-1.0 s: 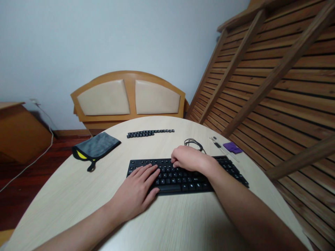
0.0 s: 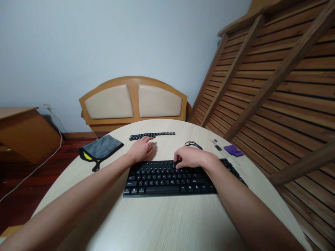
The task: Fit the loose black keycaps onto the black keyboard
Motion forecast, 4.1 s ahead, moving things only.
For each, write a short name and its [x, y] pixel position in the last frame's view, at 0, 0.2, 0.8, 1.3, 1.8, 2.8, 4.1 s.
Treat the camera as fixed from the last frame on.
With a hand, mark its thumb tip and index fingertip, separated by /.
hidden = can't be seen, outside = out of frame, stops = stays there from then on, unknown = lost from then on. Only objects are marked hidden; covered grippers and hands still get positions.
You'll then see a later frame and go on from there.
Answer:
black keycap: [154, 137] [154, 137] [156, 137] [158, 139] [165, 155] [171, 163] [171, 166]
left hand: [153, 147]/[155, 145] [154, 144]/[156, 140] [154, 141]/[157, 141] [155, 141]/[159, 141] [166, 156]/[166, 150] [169, 164]/[173, 161] [168, 168]/[172, 168]
right hand: [178, 169]/[175, 164] [178, 169]/[175, 164] [178, 169]/[175, 163] [178, 168]/[175, 164] [174, 158]/[170, 156] [176, 168]/[174, 163] [174, 167]/[171, 166]

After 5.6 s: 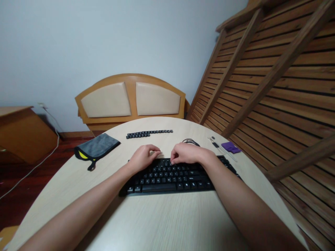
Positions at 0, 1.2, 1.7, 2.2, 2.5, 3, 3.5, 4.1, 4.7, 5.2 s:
black keycap: [149, 135] [149, 145] [159, 160] [160, 162] stops
left hand: [160, 151]/[160, 153] [149, 147]/[152, 148] [160, 164]/[162, 158] [160, 165]/[162, 161] [160, 165]/[162, 162] [160, 165]/[164, 162] [160, 165]/[162, 163] [160, 164]/[162, 165] [159, 165]/[163, 165] [146, 142]/[149, 139]
right hand: [174, 164]/[172, 164] [174, 164]/[173, 164] [173, 164]/[173, 164] [173, 164]/[173, 164] [173, 164]/[172, 164] [165, 163]/[165, 163] [165, 166]/[163, 165] [164, 165]/[164, 165] [164, 165]/[163, 165] [169, 161]/[168, 161]

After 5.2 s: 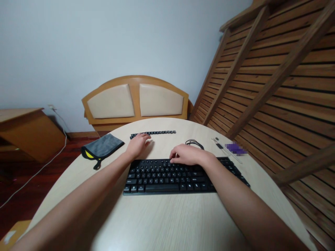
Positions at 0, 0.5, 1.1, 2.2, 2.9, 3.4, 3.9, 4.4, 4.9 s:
black keycap: [150, 137] [150, 137] [154, 159] [160, 163] stops
left hand: [149, 142]/[152, 140] [149, 139]/[152, 140] [156, 159]/[158, 157] [158, 166]/[163, 165] [158, 165]/[161, 164] [158, 166]/[163, 167] [159, 166]/[163, 166] [158, 166]/[161, 167] [157, 165]/[160, 165]
right hand: [172, 162]/[171, 161] [174, 162]/[171, 162] [171, 161]/[172, 165] [169, 163]/[166, 164] [169, 164]/[165, 165] [169, 164]/[164, 166] [168, 168]/[161, 168] stops

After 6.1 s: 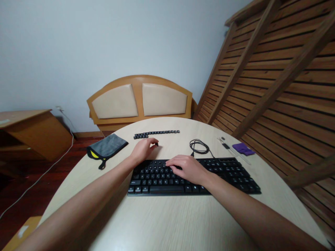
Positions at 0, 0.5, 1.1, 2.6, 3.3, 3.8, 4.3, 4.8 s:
black keycap: [157, 144] [159, 162] [159, 164] [160, 165] [159, 164] [159, 164] [159, 164] hidden
black keycap: [135, 137] [135, 137] [135, 137] [135, 137] [135, 137] [134, 138] [134, 140] [136, 160]
left hand: [155, 145]/[158, 143] [159, 164]/[161, 160] [158, 166]/[162, 165] [159, 166]/[163, 167] [154, 155]/[155, 155] [134, 140]/[135, 134] [135, 143]/[136, 142] [137, 160]/[138, 160]
right hand: [172, 166]/[165, 167] [172, 166]/[165, 167] [172, 166]/[164, 167] [167, 175]/[159, 169] stops

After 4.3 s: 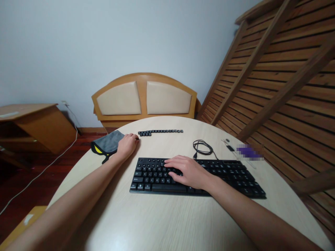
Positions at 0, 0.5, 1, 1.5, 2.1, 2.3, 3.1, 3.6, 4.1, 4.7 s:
black keycap: [138, 138] [139, 158] [138, 161] stops
left hand: [138, 140]/[139, 140] [140, 157]/[141, 158] [139, 162]/[140, 162] [138, 163]/[140, 162] [138, 163]/[141, 164] stops

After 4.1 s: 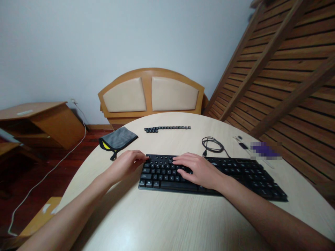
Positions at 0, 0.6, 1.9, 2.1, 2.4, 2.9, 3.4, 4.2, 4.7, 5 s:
black keycap: [148, 132] [148, 132] [148, 132] [148, 132] [148, 132] [148, 132] [148, 132] [146, 132] [154, 155] [153, 158]
left hand: [146, 159]/[149, 162] [146, 160]/[150, 163] [145, 159]/[149, 163] [146, 160]/[149, 163] [148, 156]/[148, 162] [151, 157]/[147, 162] [149, 150]/[148, 151] [145, 135]/[146, 133] [154, 155]/[156, 154] [153, 159]/[156, 159]

